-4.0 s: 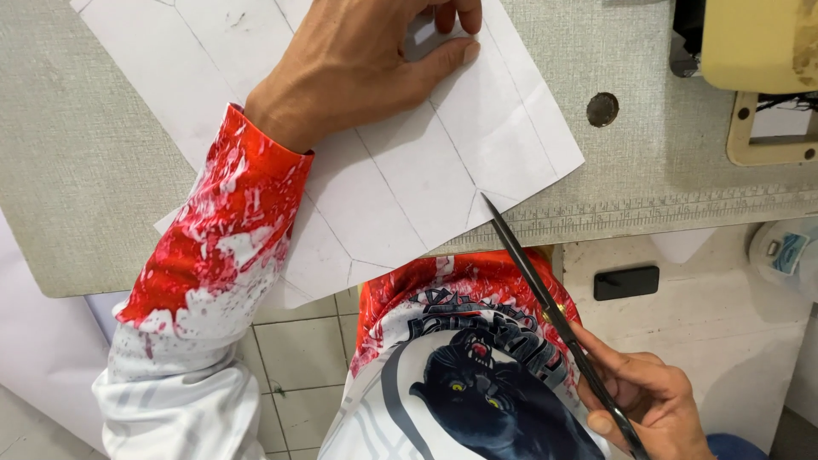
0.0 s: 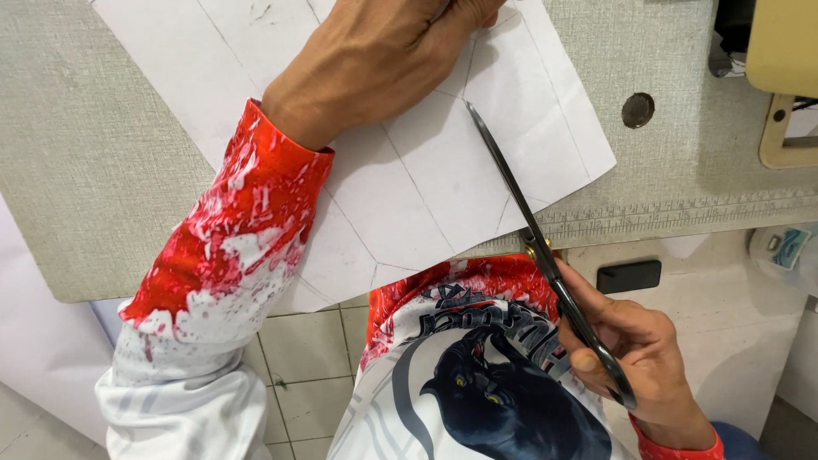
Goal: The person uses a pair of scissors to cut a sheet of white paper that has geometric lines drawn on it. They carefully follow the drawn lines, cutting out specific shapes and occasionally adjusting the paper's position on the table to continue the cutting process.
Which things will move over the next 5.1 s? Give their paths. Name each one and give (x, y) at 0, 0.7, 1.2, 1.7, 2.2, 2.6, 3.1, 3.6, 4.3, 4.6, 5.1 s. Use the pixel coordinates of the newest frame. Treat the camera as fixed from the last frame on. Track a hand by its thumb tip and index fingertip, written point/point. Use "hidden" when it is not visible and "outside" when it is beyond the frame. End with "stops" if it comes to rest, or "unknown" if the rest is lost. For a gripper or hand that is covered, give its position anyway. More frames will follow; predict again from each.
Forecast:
black tailor scissors: (539, 249) (538, 235) (538, 228) (567, 271) (564, 286) (563, 296) (558, 301) (560, 300) (557, 289) (557, 289) (548, 280)
white paper sheet with geometric lines: hidden hidden hidden (399, 170) (430, 198) (429, 206) (429, 209) (428, 207) (424, 204) stops
right hand: (573, 362)/(563, 266) (577, 345)/(561, 249) (572, 334)/(559, 237) (608, 371)/(584, 276) (599, 380)/(575, 287) (599, 393)/(577, 300) (584, 399)/(571, 310) (589, 400)/(576, 310) (591, 390)/(576, 302) (586, 392)/(576, 301) (583, 381)/(565, 295)

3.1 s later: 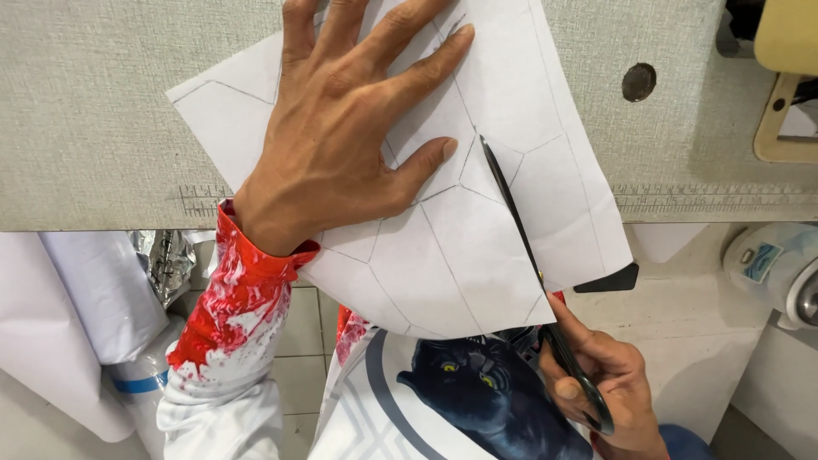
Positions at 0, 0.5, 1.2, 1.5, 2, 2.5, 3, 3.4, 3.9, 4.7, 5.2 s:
black tailor scissors: (539, 284) (541, 283) (540, 271) (540, 271) (532, 260) (531, 262) (528, 255) (524, 253) (522, 247) (517, 235) (516, 230)
white paper sheet with geometric lines: (415, 166) (414, 162) (406, 155) (405, 155) (402, 158) (400, 163) (398, 165) (403, 166) (406, 167) (402, 163) (402, 160)
left hand: (454, 140)/(468, 37) (452, 144)/(467, 41) (452, 140)/(463, 35) (451, 142)/(460, 36) (456, 155)/(449, 0) (451, 162)/(440, 3) (453, 172)/(438, 3) (453, 174)/(438, 6) (467, 171)/(413, 3) (477, 172)/(408, 2) (479, 175)/(409, 3)
right hand: (556, 384)/(551, 294) (561, 385)/(556, 295) (563, 374)/(557, 286) (558, 375)/(557, 285) (557, 363)/(547, 278) (550, 368)/(547, 279) (550, 358)/(550, 278) (544, 354)/(548, 277) (545, 350)/(542, 263) (542, 346)/(538, 256) (540, 337)/(542, 252)

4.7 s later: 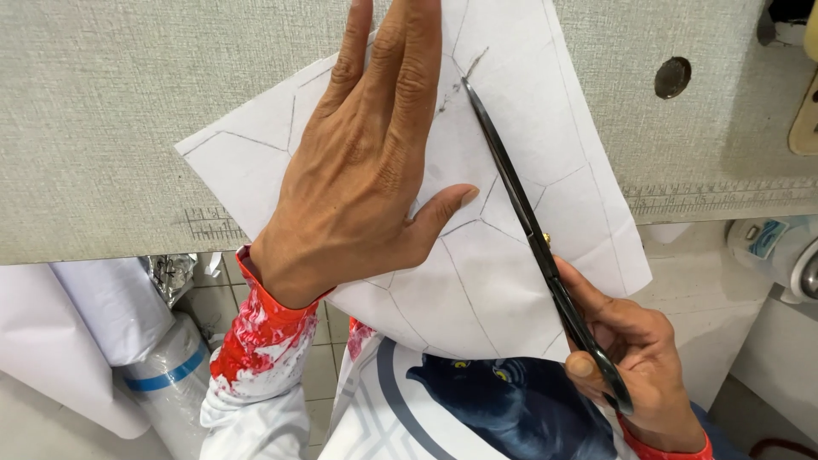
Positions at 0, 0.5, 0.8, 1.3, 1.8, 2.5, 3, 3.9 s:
black tailor scissors: (538, 243) (537, 238) (534, 235) (530, 221) (530, 206) (523, 171) (702, 108) (804, 81)
white paper sheet with geometric lines: (429, 192) (429, 189) (430, 188) (437, 187) (439, 189) (461, 192) (380, 183) (330, 98)
long white paper strip: hidden hidden hidden hidden hidden hidden (612, 122) (631, 217)
left hand: (498, 182)/(429, 11) (500, 185)/(431, 12) (503, 188)/(431, 11) (504, 188)/(429, 14) (500, 186)/outside (501, 180)/outside (438, 137)/(541, 94) (627, 278)/(643, 277)
right hand: (570, 361)/(560, 263) (568, 352)/(564, 258) (565, 350)/(561, 255) (562, 340)/(553, 244) (565, 328)/(549, 225) (553, 293)/(548, 186) (672, 251)/(729, 135) (751, 231)/outside

